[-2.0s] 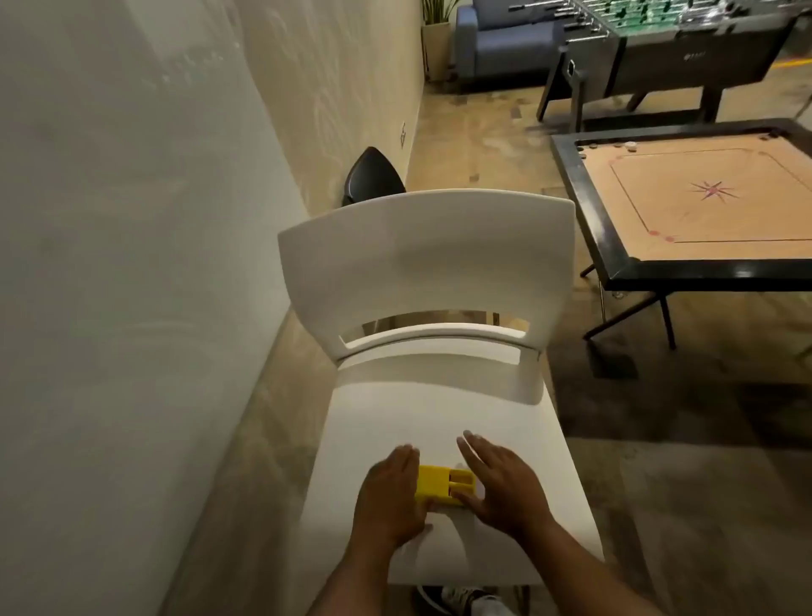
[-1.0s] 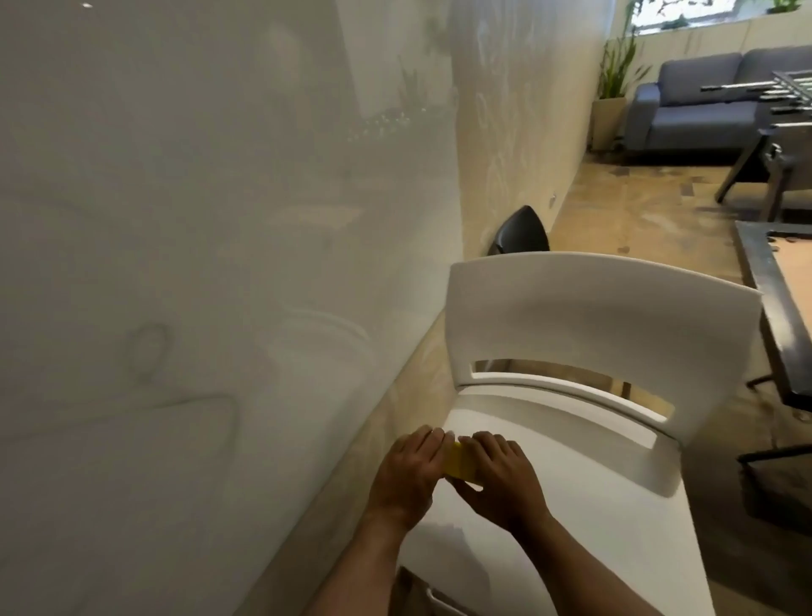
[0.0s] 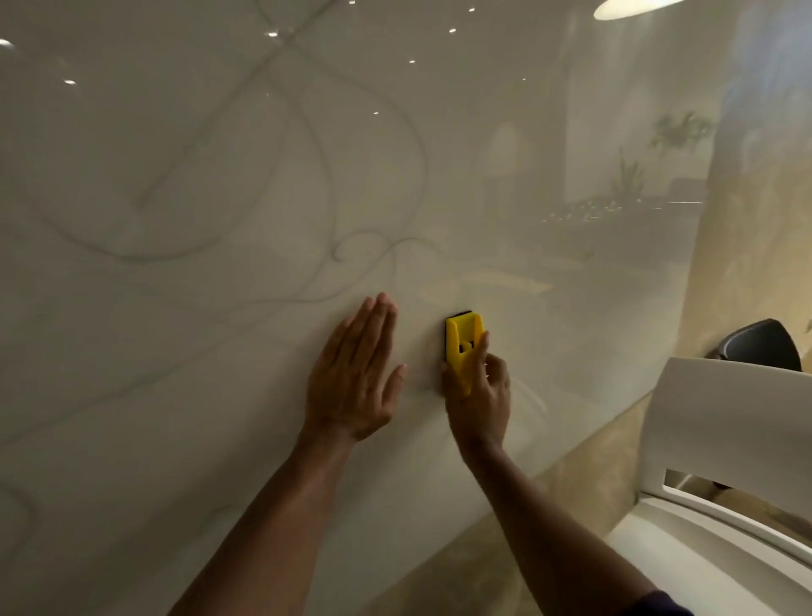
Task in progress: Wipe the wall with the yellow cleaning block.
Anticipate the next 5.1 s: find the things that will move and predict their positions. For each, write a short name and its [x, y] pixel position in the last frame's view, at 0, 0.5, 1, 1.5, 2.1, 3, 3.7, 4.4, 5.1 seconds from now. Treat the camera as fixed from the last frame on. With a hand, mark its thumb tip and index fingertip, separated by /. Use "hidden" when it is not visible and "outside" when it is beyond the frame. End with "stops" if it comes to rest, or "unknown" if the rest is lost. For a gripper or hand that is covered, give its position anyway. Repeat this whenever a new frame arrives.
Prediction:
yellow cleaning block: [466, 351] [426, 348] [448, 349] [486, 302] [466, 276] [432, 327] [379, 320] [445, 279] [315, 294]
left hand: [393, 357]/[377, 303] [359, 356]/[337, 300] [430, 358]/[444, 311] [413, 327]/[418, 274] [378, 335]/[377, 279] [333, 455]/[322, 407] [310, 396]/[297, 342] [309, 393]/[301, 340] [258, 400]/[244, 342]
right hand: [446, 368]/[489, 337] [401, 379]/[432, 344] [437, 363]/[446, 335] [458, 311]/[499, 286] [446, 299]/[476, 267] [418, 349]/[442, 319] [401, 325]/[411, 285] [428, 298]/[461, 267] [320, 315]/[338, 271]

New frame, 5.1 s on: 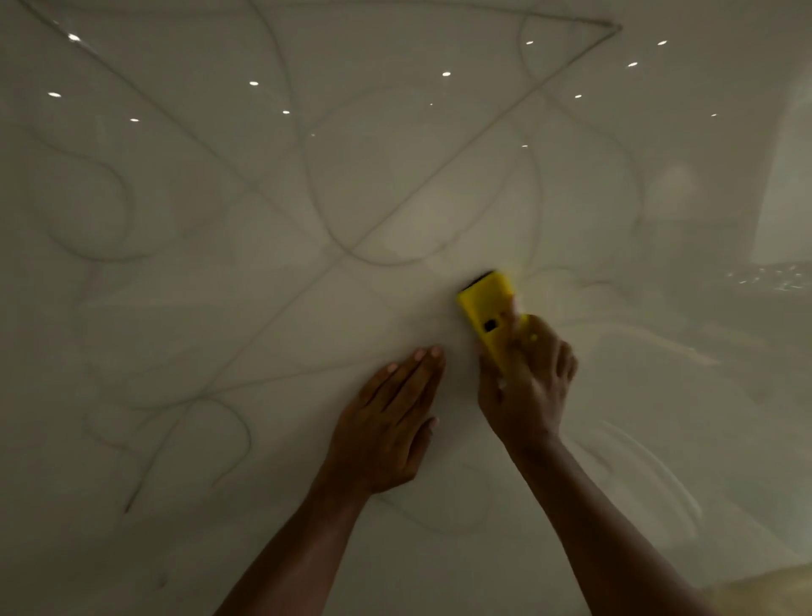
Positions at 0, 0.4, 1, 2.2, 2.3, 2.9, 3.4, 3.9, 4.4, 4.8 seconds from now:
yellow cleaning block: [499, 321] [435, 305] [180, 363] [38, 381] [41, 361] [128, 531] [48, 405] [138, 584] [119, 555] [149, 579]
left hand: [421, 407]/[425, 351] [334, 401]/[321, 342] [125, 380]/[99, 318] outside outside outside outside outside outside outside
right hand: [497, 342]/[525, 304] [399, 336]/[426, 290] [210, 376]/[178, 334] [79, 373]/[12, 352] [85, 367]/[11, 340] [128, 545]/[112, 538] [86, 427]/[29, 399] [128, 613]/[107, 609] [118, 590]/[96, 585] [159, 584]/[130, 586]

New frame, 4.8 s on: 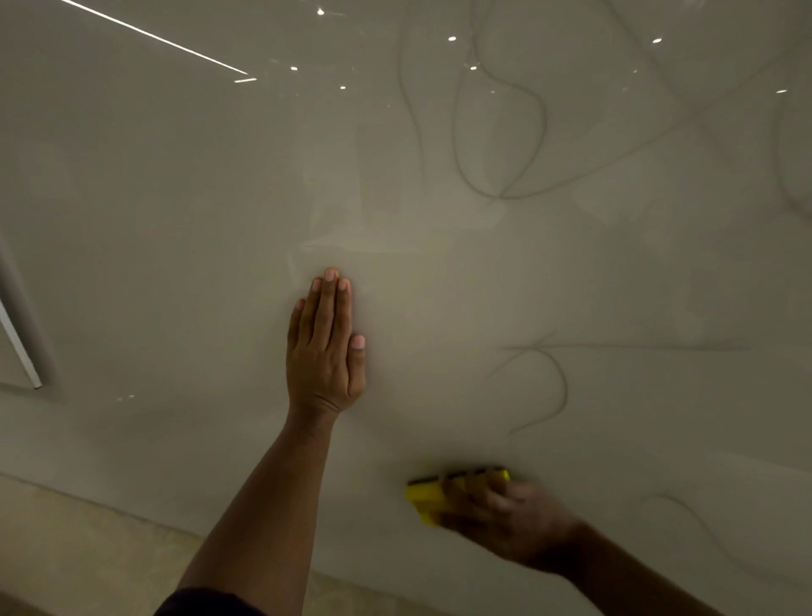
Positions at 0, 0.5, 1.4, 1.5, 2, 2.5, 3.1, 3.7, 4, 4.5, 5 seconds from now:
yellow cleaning block: [457, 495] [452, 445] [474, 227] [452, 254] [472, 77] [425, 72] outside [467, 88] outside outside outside
left hand: [351, 330]/[331, 278] [356, 328]/[333, 278] [388, 255]/[369, 194] [384, 249]/[368, 187] [370, 185]/[346, 120] [366, 161]/[332, 94] [364, 166]/[332, 97] [364, 164]/[331, 101] [365, 163]/[332, 99] [414, 130]/[371, 65] [423, 108]/[369, 58]
right hand: [469, 504]/[439, 495] [460, 460]/[433, 455] [487, 261]/[453, 227] [477, 262]/[435, 241] [479, 105]/[450, 63] [438, 85]/[404, 50] outside [496, 107]/[451, 70] outside outside outside

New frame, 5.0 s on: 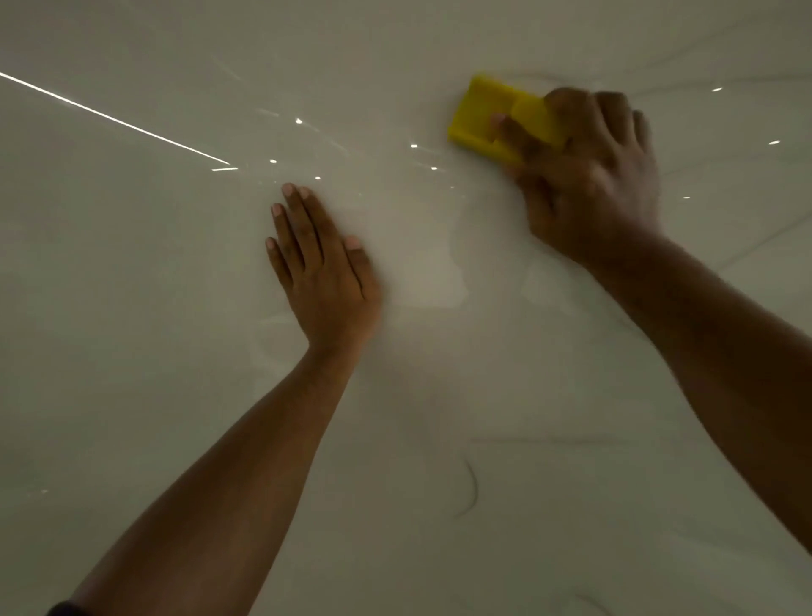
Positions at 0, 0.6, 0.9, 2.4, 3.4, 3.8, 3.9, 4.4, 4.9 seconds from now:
yellow cleaning block: [513, 126] [460, 154] [513, 114] [644, 113] [720, 66] [659, 127] [676, 123] [741, 78] [606, 337]
left hand: [338, 238]/[294, 199] [389, 229]/[350, 183] [410, 223]/[364, 178] [469, 214]/[444, 145] [545, 142]/[537, 59] [543, 142]/[535, 63] [541, 144]/[533, 65] stops
right hand: [521, 147]/[504, 112] [492, 163]/[463, 133] [532, 138]/[510, 106] [634, 167]/[613, 129] [704, 115]/[714, 52] [669, 161]/[667, 107] [685, 156]/[686, 99] [707, 136]/[728, 68] [645, 331]/[602, 316]

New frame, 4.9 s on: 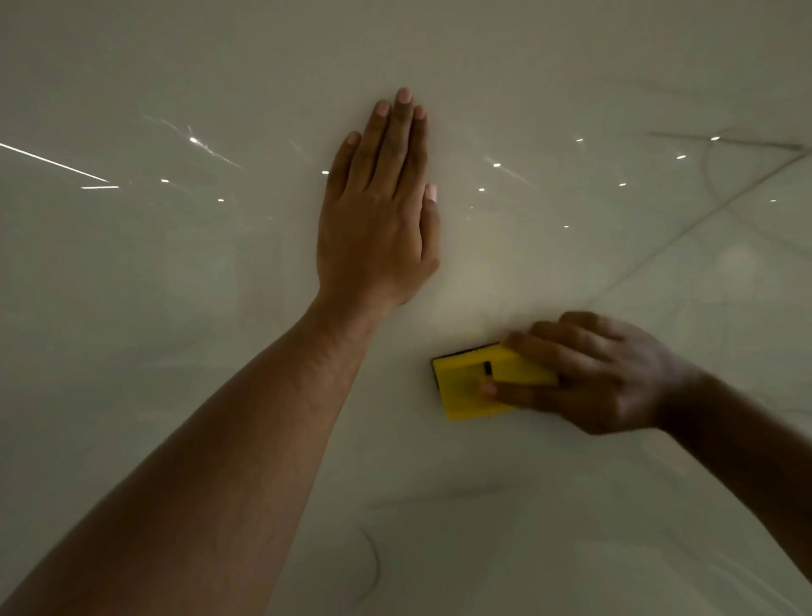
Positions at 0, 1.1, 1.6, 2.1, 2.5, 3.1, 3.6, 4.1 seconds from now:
yellow cleaning block: [497, 378] [588, 162] [629, 144] [668, 161] [634, 141] [656, 237] [733, 185] [777, 101]
left hand: [420, 182]/[409, 104] [420, 182]/[409, 108] [453, 180]/[459, 106] [517, 180]/[527, 96] [537, 179]/[540, 94] [573, 182]/[599, 90] [584, 183]/[608, 92] [576, 158]/[567, 43]
right hand: [533, 369]/[491, 358] [584, 208]/[575, 155] [631, 178]/[634, 116] [653, 209]/[665, 154] [655, 165]/[678, 101] [675, 264]/[681, 214] [738, 219]/[753, 167] [737, 142]/[777, 69]

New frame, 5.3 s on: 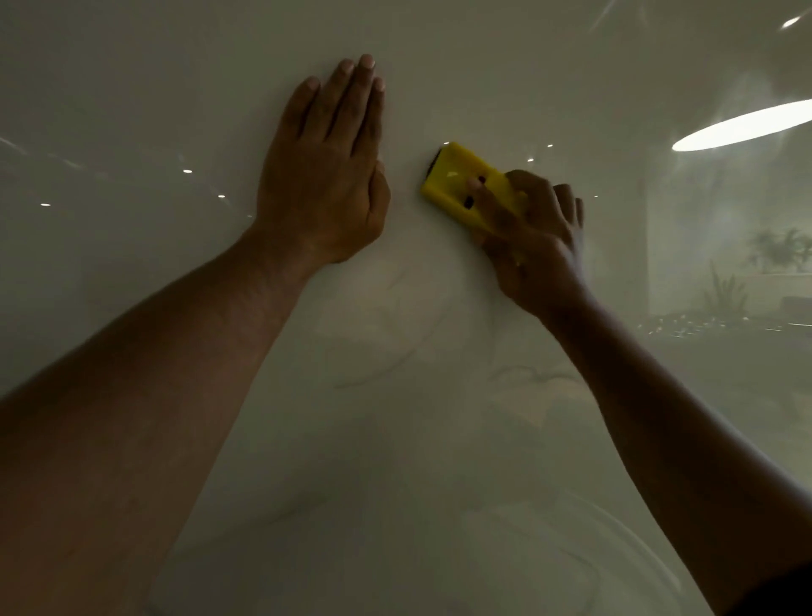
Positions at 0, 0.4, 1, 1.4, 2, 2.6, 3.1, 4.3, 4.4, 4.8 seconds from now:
yellow cleaning block: [477, 193] [459, 241] [500, 217] [379, 351] [391, 405] [498, 304] [586, 280] [490, 389] [481, 416] [479, 455]
left hand: [374, 156]/[371, 70] [376, 161]/[373, 74] [382, 169]/[384, 91] [384, 181]/[389, 102] [373, 234]/[389, 157] [398, 246]/[405, 165] [451, 264]/[461, 187] [467, 263]/[469, 199] [467, 263]/[472, 197] [471, 262]/[482, 191]
right hand: [497, 214]/[499, 170] [487, 248]/[482, 207] [510, 240]/[513, 197] [404, 370]/[375, 336] [426, 404]/[396, 373] [498, 334]/[503, 294] [567, 297]/[601, 259] [504, 413]/[497, 374] [510, 421]/[499, 385] [510, 461]/[512, 420]

